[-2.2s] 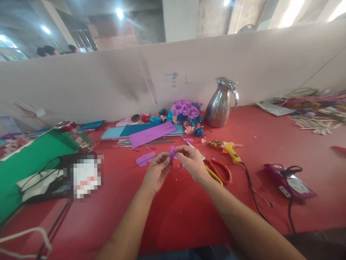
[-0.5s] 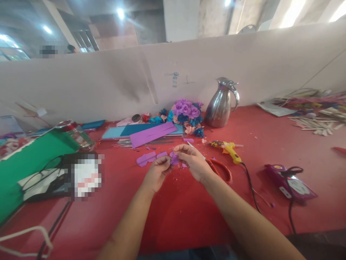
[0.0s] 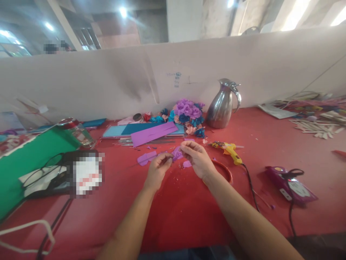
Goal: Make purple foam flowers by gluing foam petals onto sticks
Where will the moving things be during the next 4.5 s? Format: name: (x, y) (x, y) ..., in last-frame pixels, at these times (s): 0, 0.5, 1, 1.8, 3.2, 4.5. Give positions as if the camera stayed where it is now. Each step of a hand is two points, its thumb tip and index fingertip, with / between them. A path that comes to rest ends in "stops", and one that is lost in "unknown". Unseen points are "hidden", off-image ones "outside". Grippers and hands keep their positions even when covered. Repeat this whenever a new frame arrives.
purple foam flower bud on a stick: (176, 154) (167, 151) (171, 152) (171, 153) (174, 151) (174, 152)
left hand: (173, 159)/(173, 158) (169, 157)/(167, 152) (173, 159)/(169, 154) (172, 158)/(169, 154) (174, 160)/(171, 153) (173, 159)/(174, 154)
right hand: (181, 147)/(183, 147) (171, 153)/(173, 156) (172, 154)/(173, 153) (174, 153)/(177, 155) (172, 157)/(177, 156) (175, 151)/(177, 156)

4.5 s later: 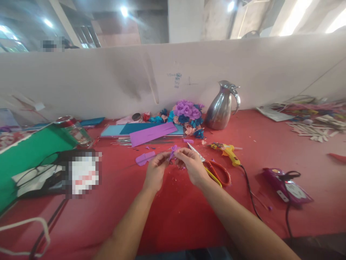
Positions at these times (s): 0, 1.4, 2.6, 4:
right hand: (174, 152)/(176, 157) (177, 151)/(178, 154) (172, 156)/(172, 159) (170, 158)/(173, 157)

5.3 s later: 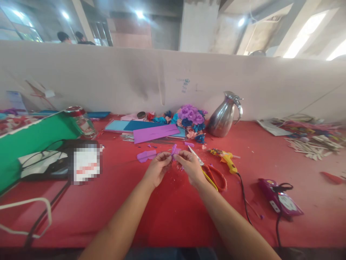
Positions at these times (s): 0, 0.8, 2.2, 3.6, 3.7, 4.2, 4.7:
purple foam flower bud on a stick: (174, 151) (175, 152) (172, 150) (168, 148) (168, 148) (168, 149) (168, 151)
scissors with yellow and red handles: (208, 170) (208, 170) (208, 170) (200, 166) (200, 165) (202, 163) (203, 164)
left hand: (174, 158)/(171, 156) (173, 158)/(171, 157) (171, 157)/(169, 155) (165, 153)/(164, 155) (165, 153)/(165, 155) (165, 154)/(164, 157) (165, 155)/(164, 159)
right hand: (174, 155)/(175, 158) (180, 150)/(179, 153) (183, 150)/(182, 147) (201, 171)/(199, 155) (200, 170)/(198, 155) (202, 168)/(197, 154) (205, 169)/(199, 156)

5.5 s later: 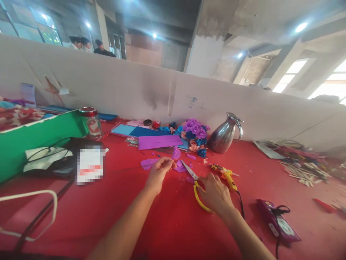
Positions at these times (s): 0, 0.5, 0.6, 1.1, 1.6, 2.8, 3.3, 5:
purple foam flower bud on a stick: (176, 154) (184, 158) (184, 159) (183, 159) (184, 160) (174, 151) (175, 160) (174, 162)
scissors with yellow and red handles: (201, 183) (205, 190) (205, 190) (205, 190) (205, 190) (190, 197) (186, 207) (191, 211)
left hand: (174, 161)/(172, 163) (182, 167)/(182, 166) (182, 168)/(182, 167) (182, 168)/(182, 167) (182, 169)/(182, 166) (178, 162)/(175, 160) (178, 174)/(176, 170) (177, 173)/(174, 171)
right hand: (198, 182)/(196, 177) (185, 159)/(183, 161) (187, 159)/(185, 161) (189, 158)/(186, 163) (190, 159)/(188, 163) (190, 204)/(178, 200) (183, 207)/(173, 204) (188, 214)/(179, 205)

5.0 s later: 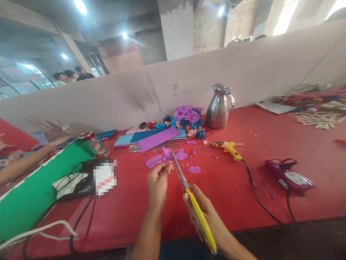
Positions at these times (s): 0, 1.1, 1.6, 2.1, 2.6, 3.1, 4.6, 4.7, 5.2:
purple foam flower bud on a stick: (168, 155) (165, 147) (147, 145) (146, 145) (144, 146) (153, 144) (162, 155) (161, 155) (159, 154)
scissors with yellow and red handles: (189, 193) (214, 166) (216, 168) stops
purple foam petal: hidden (178, 156) (178, 156) (178, 156) (178, 156) (178, 156) (172, 155) (171, 155) (169, 155)
left hand: (172, 164)/(171, 163) (167, 155)/(167, 154) (152, 152)/(151, 153) unknown
right hand: (184, 197)/(182, 190) (213, 166)/(212, 164) (177, 161)/(174, 161) (166, 183)/(166, 185) (165, 181)/(164, 184) (173, 164)/(172, 166) (171, 162)/(170, 163) (171, 161)/(171, 163) (173, 157)/(174, 161)

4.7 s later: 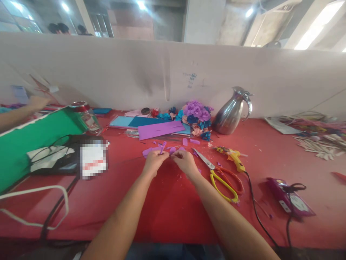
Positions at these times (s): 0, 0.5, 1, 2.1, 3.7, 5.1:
purple foam flower bud on a stick: (163, 147) (160, 146) (157, 144) (155, 144) (163, 148) (173, 165)
yellow hot glue gun: (234, 155) (234, 155) (234, 155) (234, 155) (240, 149) (191, 168)
purple foam petal: (173, 150) (172, 150) (173, 148) (174, 151) (181, 154) (181, 154)
left hand: (169, 154)/(168, 159) (170, 152)/(166, 156) (167, 151)/(164, 150) (162, 151)/(162, 151) (174, 156)/(172, 158) (174, 165)/(171, 168)
right hand: (172, 156)/(171, 158) (176, 153)/(175, 157) (179, 152)/(178, 154) (178, 157)/(177, 158) (237, 155)/(242, 156) (190, 176)/(192, 178)

